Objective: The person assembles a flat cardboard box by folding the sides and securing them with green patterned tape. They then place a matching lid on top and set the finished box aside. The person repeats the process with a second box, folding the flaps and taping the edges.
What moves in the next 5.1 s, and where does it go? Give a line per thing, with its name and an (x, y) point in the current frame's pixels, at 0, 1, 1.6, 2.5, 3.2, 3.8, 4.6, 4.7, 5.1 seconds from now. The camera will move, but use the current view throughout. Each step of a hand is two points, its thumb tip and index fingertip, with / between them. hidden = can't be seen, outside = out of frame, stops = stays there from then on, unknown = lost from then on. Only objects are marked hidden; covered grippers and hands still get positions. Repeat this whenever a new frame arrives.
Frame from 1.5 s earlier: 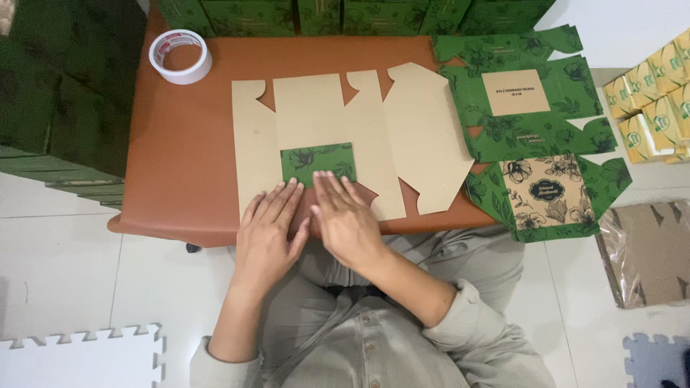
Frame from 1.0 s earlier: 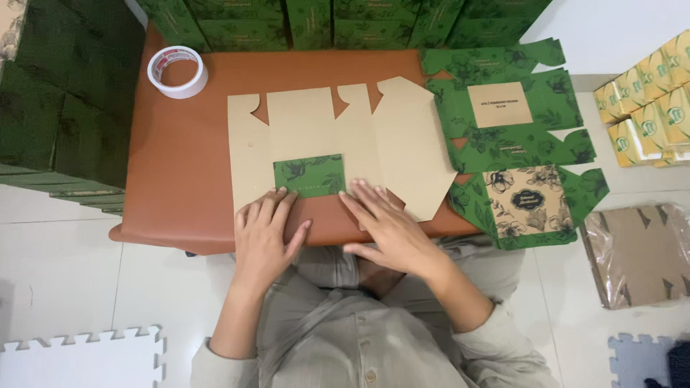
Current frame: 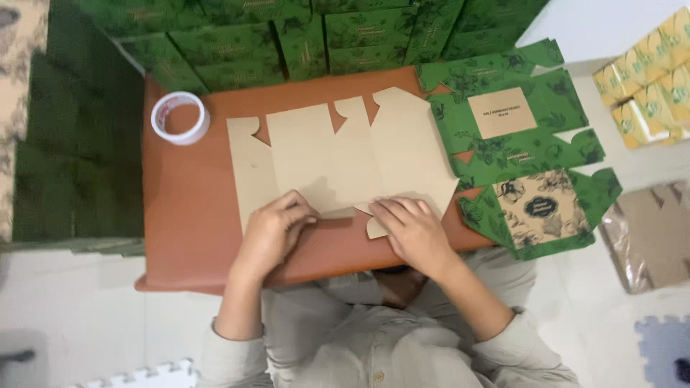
die-cut cardboard box blank, brown inside and green floral outside: (340, 164) (349, 167) (349, 169) (318, 177) (312, 179) (314, 181) (383, 169) stops
left hand: (310, 219)/(314, 222) (365, 236)/(358, 208) (372, 212)/(358, 175) (329, 251)/(349, 230) (364, 245)/(363, 217) (354, 232)/(359, 217) (334, 276)/(326, 218) (332, 274)/(325, 215) (306, 250)/(312, 231)
right hand: (390, 228)/(371, 208) (367, 219)/(361, 196) (424, 214)/(412, 191) (402, 212)/(399, 210) (383, 211)/(385, 201) (398, 219)/(401, 207) (515, 177)/(497, 159) (499, 190)/(487, 166) (356, 231)/(343, 225)

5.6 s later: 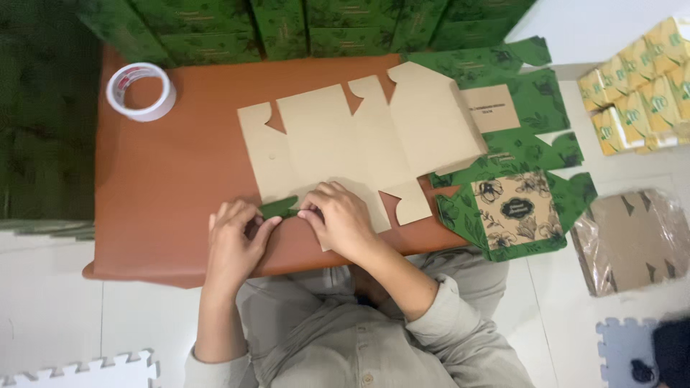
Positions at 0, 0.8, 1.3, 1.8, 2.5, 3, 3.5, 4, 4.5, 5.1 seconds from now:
die-cut cardboard box blank, brown inside and green floral outside: (356, 157) (357, 155) (360, 161) (355, 162) (248, 215) (290, 197) (295, 182) (268, 210) (263, 189) (261, 183)
left hand: (278, 220)/(262, 226) (269, 209)/(254, 196) (269, 209)/(262, 191) (264, 199)/(252, 199) (209, 334)/(188, 279) (267, 292)/(279, 258) (317, 255)/(329, 242) (308, 292)/(326, 245) (352, 270)/(352, 226) (351, 252)/(349, 222)
right hand: (304, 215)/(306, 213) (300, 225)/(296, 220) (281, 239)/(279, 232) (285, 237)/(271, 201) (322, 276)/(332, 286) (381, 219)/(395, 240) (358, 290)/(341, 262) (397, 256)/(371, 241) (369, 215)/(367, 208) (351, 231)/(347, 221)

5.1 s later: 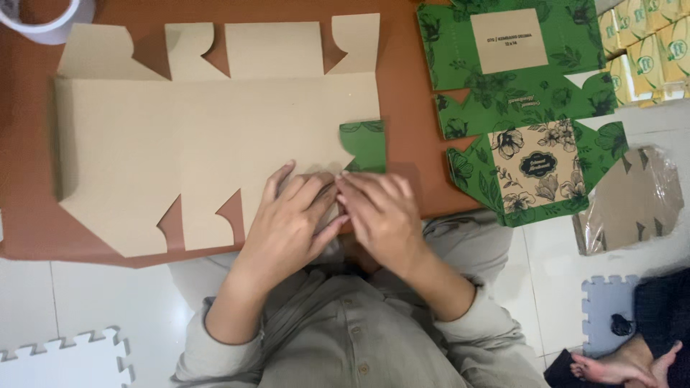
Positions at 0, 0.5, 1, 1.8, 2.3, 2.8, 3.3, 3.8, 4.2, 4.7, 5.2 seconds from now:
die-cut cardboard box blank, brown inside and green floral outside: (224, 135) (229, 137) (226, 142) (224, 138) (220, 135) (224, 138) (240, 144) (252, 138) stops
left hand: (345, 222)/(342, 185) (325, 249)/(326, 183) (272, 223)/(271, 200) (261, 179)/(237, 175) (254, 171)/(231, 150) (234, 160)/(229, 147) (236, 268)/(210, 192) (236, 224)/(244, 207) (229, 200)/(215, 202) (219, 196)/(213, 190) (182, 272)/(163, 207)
right hand: (345, 196)/(339, 184) (379, 187)/(376, 177) (380, 180)/(362, 163) (323, 174)/(336, 167) (318, 188)/(314, 179) (254, 201)/(253, 197) (307, 173)/(300, 171) (281, 216)/(278, 196) (269, 185)/(269, 183) (249, 203)/(244, 207) (224, 236)/(212, 205)

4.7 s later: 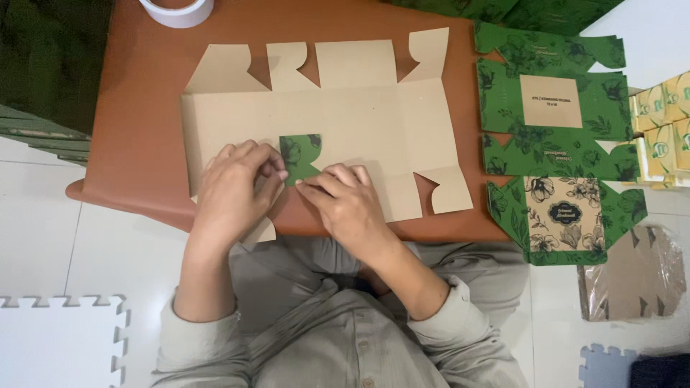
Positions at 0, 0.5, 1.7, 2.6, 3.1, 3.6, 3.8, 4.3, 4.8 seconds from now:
die-cut cardboard box blank, brown inside and green floral outside: (321, 133) (324, 133) (312, 132) (319, 135) (327, 139) (354, 135) (352, 127) (357, 115) (343, 112)
left hand: (282, 179)/(279, 173) (234, 240)/(240, 176) (206, 184)/(185, 193) (207, 190)/(193, 173) (179, 185)/(199, 182) (332, 238)/(348, 200) (350, 208)/(353, 201) (387, 171)/(393, 165) (377, 172)/(382, 168)
right hand: (311, 190)/(303, 194) (281, 214)/(278, 185) (256, 177)/(240, 176) (237, 242)/(203, 230) (474, 193)/(441, 165) (463, 203)/(446, 203) (463, 203)/(449, 213) (424, 184)/(426, 184) (419, 176)/(424, 176)

